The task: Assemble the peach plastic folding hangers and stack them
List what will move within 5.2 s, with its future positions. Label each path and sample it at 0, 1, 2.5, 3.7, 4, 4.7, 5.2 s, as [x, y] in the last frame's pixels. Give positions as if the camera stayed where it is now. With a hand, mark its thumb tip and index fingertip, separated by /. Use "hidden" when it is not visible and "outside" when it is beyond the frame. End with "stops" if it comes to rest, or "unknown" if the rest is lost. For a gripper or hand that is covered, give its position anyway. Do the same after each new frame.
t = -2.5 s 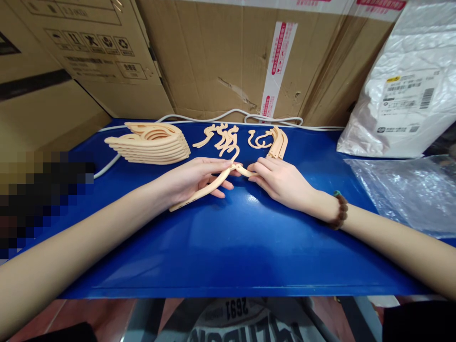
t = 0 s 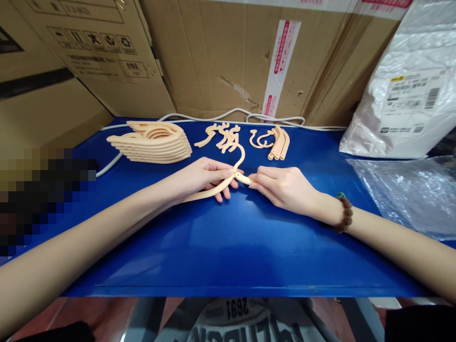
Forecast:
peach plastic folding hanger: [235, 176] [241, 180] [260, 178] [261, 177] [259, 177] [266, 170] [270, 167]
small peach hanger clip: [207, 139] [207, 139] [207, 139] [207, 139] [207, 139] [207, 139] [216, 134]
left hand: [240, 172]/[242, 183] [245, 189]/[233, 189] [252, 203]/[246, 195] [242, 185]/[243, 183] [246, 185]/[244, 181] [228, 156]/[233, 156] [235, 130]/[222, 124]
right hand: [251, 186]/[254, 185] [254, 184]/[258, 180] [265, 171]/[257, 169] [272, 168]/[261, 167] [262, 171]/[255, 171] [249, 193]/[254, 189] [251, 191]/[253, 184]

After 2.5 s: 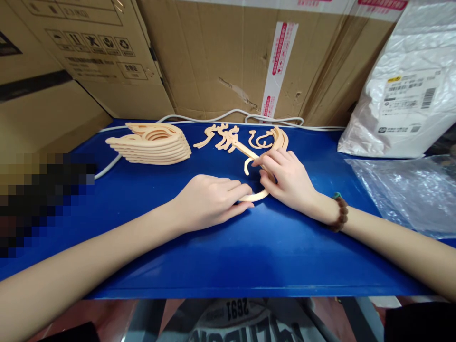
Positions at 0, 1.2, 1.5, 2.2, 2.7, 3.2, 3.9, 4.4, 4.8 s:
peach plastic folding hanger: [259, 179] [260, 178] [258, 178] [265, 171] [269, 168] [268, 168] [271, 166] [267, 163] [274, 171]
small peach hanger clip: [205, 140] [205, 140] [205, 140] [205, 140] [215, 135] [221, 132] [230, 125] [240, 127] [242, 167]
left hand: [252, 203]/[245, 195] [241, 185]/[242, 184] [245, 186]/[243, 182] [227, 157]/[232, 157] [233, 131]/[221, 124] [232, 134]/[227, 122] [228, 129]/[231, 121] [235, 129]/[239, 125] [239, 169]/[239, 165]
right hand: [264, 171]/[256, 170] [270, 168]/[260, 167] [261, 172]/[254, 172] [248, 194]/[253, 189] [250, 192]/[252, 184] [248, 192]/[254, 186] [250, 189]/[253, 183] [249, 189]/[254, 186] [259, 191]/[263, 187]

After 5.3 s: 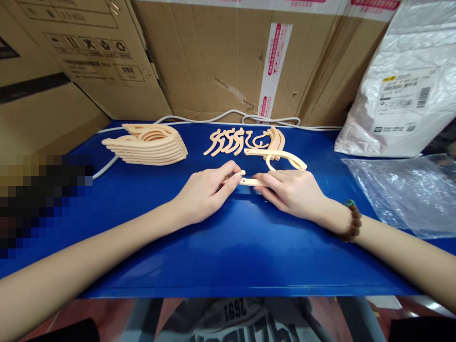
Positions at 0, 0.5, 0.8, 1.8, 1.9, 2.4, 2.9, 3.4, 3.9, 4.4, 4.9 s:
small peach hanger clip: [236, 176] [235, 181] [235, 185] [235, 187] [235, 188] [234, 188] [232, 187] [233, 191] stops
left hand: [242, 176]/[238, 182] [242, 185]/[231, 192] [241, 190]/[226, 190] [240, 192]/[226, 192] [240, 192]/[226, 191] [241, 191]/[227, 194] [243, 197]/[225, 196] [240, 189]/[224, 190] [242, 194]/[225, 192] [242, 192]/[227, 192] [241, 193]/[223, 191]
right hand: [259, 188]/[259, 181] [258, 189]/[257, 180] [256, 192]/[258, 183] [256, 193]/[259, 187] [257, 194]/[258, 187] stops

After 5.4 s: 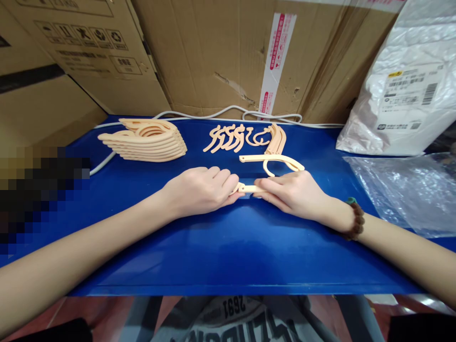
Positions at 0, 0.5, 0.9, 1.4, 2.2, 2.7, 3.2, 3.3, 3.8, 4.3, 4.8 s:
peach plastic folding hanger: [271, 169] [271, 169] [272, 166] [274, 166] [268, 167] [271, 180] [272, 179] [272, 179] [269, 182] [269, 181] [265, 176]
small peach hanger clip: [235, 189] [233, 191] [232, 190] [233, 187] [229, 186] [234, 207] [232, 185] [233, 185] [239, 192] [240, 197] [241, 189]
left hand: [242, 191]/[224, 190] [244, 197]/[225, 189] [245, 200]/[227, 192] [242, 188]/[226, 189] [239, 186]/[227, 184] [226, 206]/[229, 209] [228, 178]/[238, 180] [230, 177]/[240, 178] [234, 192]/[248, 192] [232, 193]/[253, 202] [241, 191]/[243, 189]
right hand: [258, 194]/[260, 188] [258, 192]/[260, 188] [259, 192]/[261, 186] [259, 191]/[264, 188] [278, 158]/[273, 162] [277, 160]/[268, 158] [281, 155]/[275, 155] [280, 156]/[276, 156] [275, 162]/[275, 163] [272, 165]/[274, 166] [270, 168]/[269, 168]

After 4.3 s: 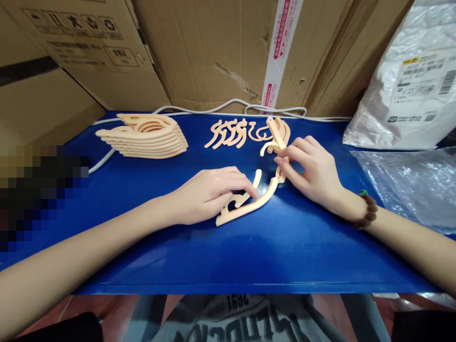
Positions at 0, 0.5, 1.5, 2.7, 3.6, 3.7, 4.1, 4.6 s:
peach plastic folding hanger: [274, 178] [270, 173] [256, 180] [230, 178] stops
small peach hanger clip: [244, 195] [245, 186] [245, 171] [242, 170] [241, 164] stops
left hand: [236, 190]/[258, 199] [245, 188]/[247, 186] [236, 173]/[236, 169] [227, 170]/[243, 168] [227, 166]/[237, 162] stops
right hand: [277, 161]/[279, 162] [275, 164]/[274, 164] [265, 195]/[263, 182] [264, 187]/[261, 181] [259, 189]/[260, 179] [258, 175]/[262, 167] [247, 128]/[251, 127] [241, 124]/[243, 122]

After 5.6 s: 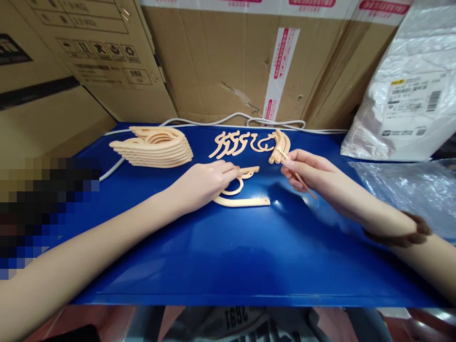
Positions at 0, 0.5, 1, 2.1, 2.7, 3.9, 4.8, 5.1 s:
peach plastic folding hanger: [234, 188] [234, 189] [238, 189] [239, 185] [240, 187] [242, 189] [244, 205] [246, 204]
small peach hanger clip: [296, 175] [281, 179] [273, 187] [277, 189] [273, 193] [276, 199] [285, 226] [284, 220]
left hand: [230, 178]/[241, 175] [234, 178]/[246, 176] [254, 209]/[257, 200] [255, 198]/[255, 192] [255, 201]/[254, 200] [256, 204]/[257, 201] [244, 191]/[254, 179] [246, 192]/[254, 180]
right hand: [281, 165]/[286, 171] [283, 184]/[287, 187] [272, 192]/[279, 193] [268, 195]/[266, 194] [270, 198]/[271, 190] [270, 202]/[268, 188] [268, 254]/[268, 213] [265, 239]/[259, 207]

